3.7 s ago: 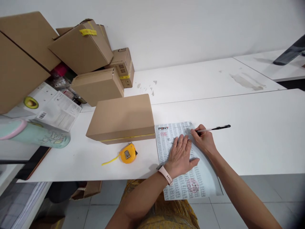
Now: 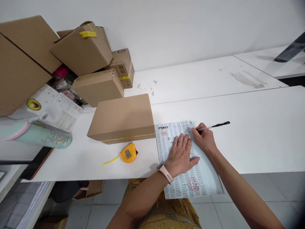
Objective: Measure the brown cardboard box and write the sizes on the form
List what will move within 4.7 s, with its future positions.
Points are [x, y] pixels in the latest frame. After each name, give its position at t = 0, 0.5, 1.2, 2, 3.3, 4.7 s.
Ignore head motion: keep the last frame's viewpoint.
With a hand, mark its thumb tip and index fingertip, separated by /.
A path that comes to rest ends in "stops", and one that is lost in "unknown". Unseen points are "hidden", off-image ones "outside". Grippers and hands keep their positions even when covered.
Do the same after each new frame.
yellow tape measure: [128, 153] [128, 153] [128, 153] [128, 153] [80, 120] [76, 118]
black and clear pen: [211, 127] [211, 127] [212, 126] [203, 138] hidden [188, 130]
right hand: [192, 129]/[197, 133] [192, 129]/[197, 132] [193, 129]/[197, 132] [197, 128]/[195, 126] [150, 100]/[156, 110] [143, 102]/[149, 110]

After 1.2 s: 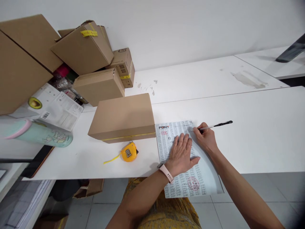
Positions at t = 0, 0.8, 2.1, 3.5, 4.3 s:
yellow tape measure: [129, 153] [129, 153] [81, 118] [77, 117] [123, 148]
black and clear pen: [213, 126] [203, 138] hidden [188, 130] [188, 130]
left hand: [201, 157]/[191, 138] [202, 157]/[192, 140] [71, 119]/[82, 117] [66, 114]/[77, 115] [112, 143]/[130, 138]
right hand: [194, 128]/[197, 132] [198, 128]/[196, 125] [151, 99]/[157, 110] [143, 101]/[150, 110] [125, 91]/[129, 95]

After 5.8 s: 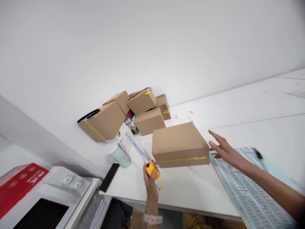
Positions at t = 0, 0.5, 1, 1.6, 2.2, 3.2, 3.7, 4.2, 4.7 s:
brown cardboard box with yellow tape: [180, 146] [179, 141] [176, 135] [175, 136] [175, 135] [172, 144] stops
yellow tape measure: [152, 170] [147, 152] [154, 151] [190, 173] [189, 174] outside [211, 205] [169, 141] [167, 143]
black and clear pen: [260, 157] [260, 157] [260, 157] [260, 157] [260, 157] [260, 157] [260, 157] [272, 161] outside
left hand: [155, 168]/[150, 162] [149, 149]/[147, 145] [160, 151]/[154, 143] [196, 175]/[190, 163] [196, 178]/[190, 164] outside/[230, 220] [228, 221]/[196, 165] [178, 142]/[168, 127] [300, 222]/[262, 175]
right hand: [209, 141]/[208, 130] [189, 127]/[191, 118] [183, 116]/[183, 119] [186, 120]/[173, 118] [185, 120]/[175, 120] [283, 168]/[271, 157] [269, 180]/[262, 183] [267, 155]/[258, 155] [287, 147]/[272, 154]

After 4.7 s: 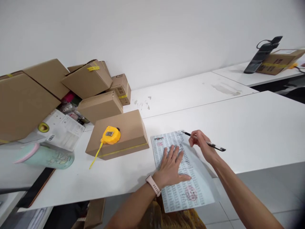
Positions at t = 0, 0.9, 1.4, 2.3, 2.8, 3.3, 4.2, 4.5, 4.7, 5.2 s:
black and clear pen: [205, 142] [195, 137] stops
left hand: [193, 179]/[183, 151] [176, 142]/[177, 141] stops
right hand: [198, 131]/[190, 136] [181, 138]/[186, 144] [181, 139]/[186, 144] stops

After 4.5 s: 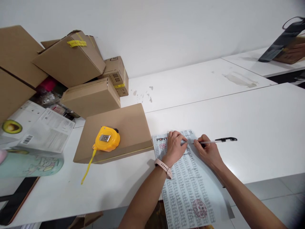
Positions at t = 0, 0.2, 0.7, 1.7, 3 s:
yellow tape measure: [107, 139] [107, 139] [107, 139] [107, 139] [119, 155]
left hand: [186, 142]/[187, 142] [186, 143]/[187, 142] [186, 142]/[187, 142] [186, 142]/[187, 142] [81, 202]/[101, 150]
right hand: [194, 140]/[200, 146] [194, 141]/[200, 146] [195, 141]/[201, 146] [197, 139]/[202, 145] [107, 167]/[125, 176]

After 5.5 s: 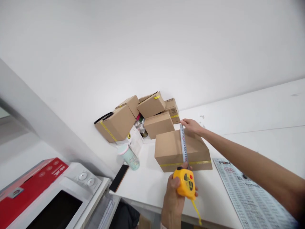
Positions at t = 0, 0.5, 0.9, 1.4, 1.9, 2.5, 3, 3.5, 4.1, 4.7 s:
brown cardboard box with yellow tape: [181, 151] [181, 151] [181, 151] [181, 151] [185, 151] [183, 143] [183, 143] [183, 144] [181, 158] [184, 159]
yellow tape measure: [185, 182] [190, 175] [191, 178] [151, 170] [148, 160] [189, 190] [188, 196] [189, 201] outside outside
left hand: [180, 179]/[188, 167] [184, 166]/[189, 162] [187, 170]/[190, 164] [151, 169]/[149, 160] [144, 160]/[148, 150] [191, 197]/[189, 168] [187, 199]/[187, 174] [186, 204]/[188, 178] outside/[189, 200] outside
right hand: [180, 121]/[180, 125] [178, 127]/[177, 131] [177, 129]/[178, 133] [213, 137]/[208, 135] [197, 135]/[199, 133] [193, 126]/[186, 126] [189, 129]/[181, 124] [188, 132]/[180, 127] [192, 161]/[185, 147] outside

